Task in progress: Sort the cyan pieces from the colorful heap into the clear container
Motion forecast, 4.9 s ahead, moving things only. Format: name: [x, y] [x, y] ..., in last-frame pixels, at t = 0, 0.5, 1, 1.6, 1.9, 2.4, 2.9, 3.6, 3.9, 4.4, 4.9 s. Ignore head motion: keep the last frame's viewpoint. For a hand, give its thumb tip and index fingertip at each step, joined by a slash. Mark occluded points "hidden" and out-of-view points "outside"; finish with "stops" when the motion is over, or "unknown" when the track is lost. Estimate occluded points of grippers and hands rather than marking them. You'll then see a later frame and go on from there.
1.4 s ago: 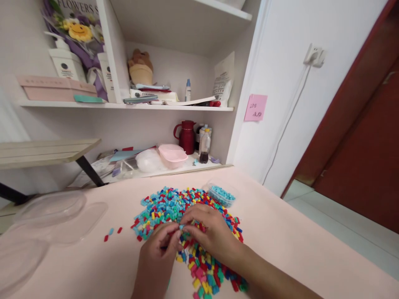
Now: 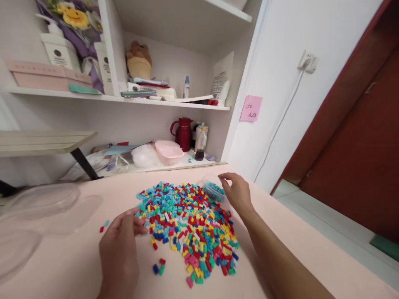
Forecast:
left hand: [135, 212]/[138, 210] [148, 213]/[150, 215] [154, 213]/[156, 216] [154, 213]/[156, 215] [154, 213]/[156, 216] [155, 212]/[158, 216] [156, 215]/[158, 216] stops
right hand: [224, 180]/[219, 177] [196, 209]/[190, 212] [200, 216]/[191, 217] [195, 223]/[186, 220] [190, 227]/[180, 221] [190, 227]/[180, 221] [196, 227]/[189, 221] [195, 226]/[193, 222] [194, 222]/[190, 221] [195, 208]/[193, 208] [220, 181]/[216, 178]

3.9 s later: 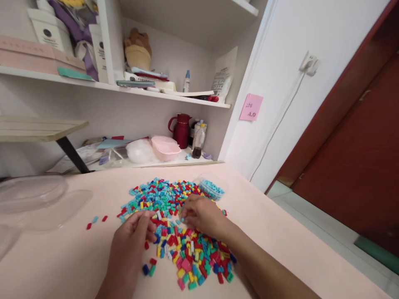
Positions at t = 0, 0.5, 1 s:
right hand: [189, 220]/[184, 220] [191, 206]/[188, 206] [218, 179]/[214, 176]

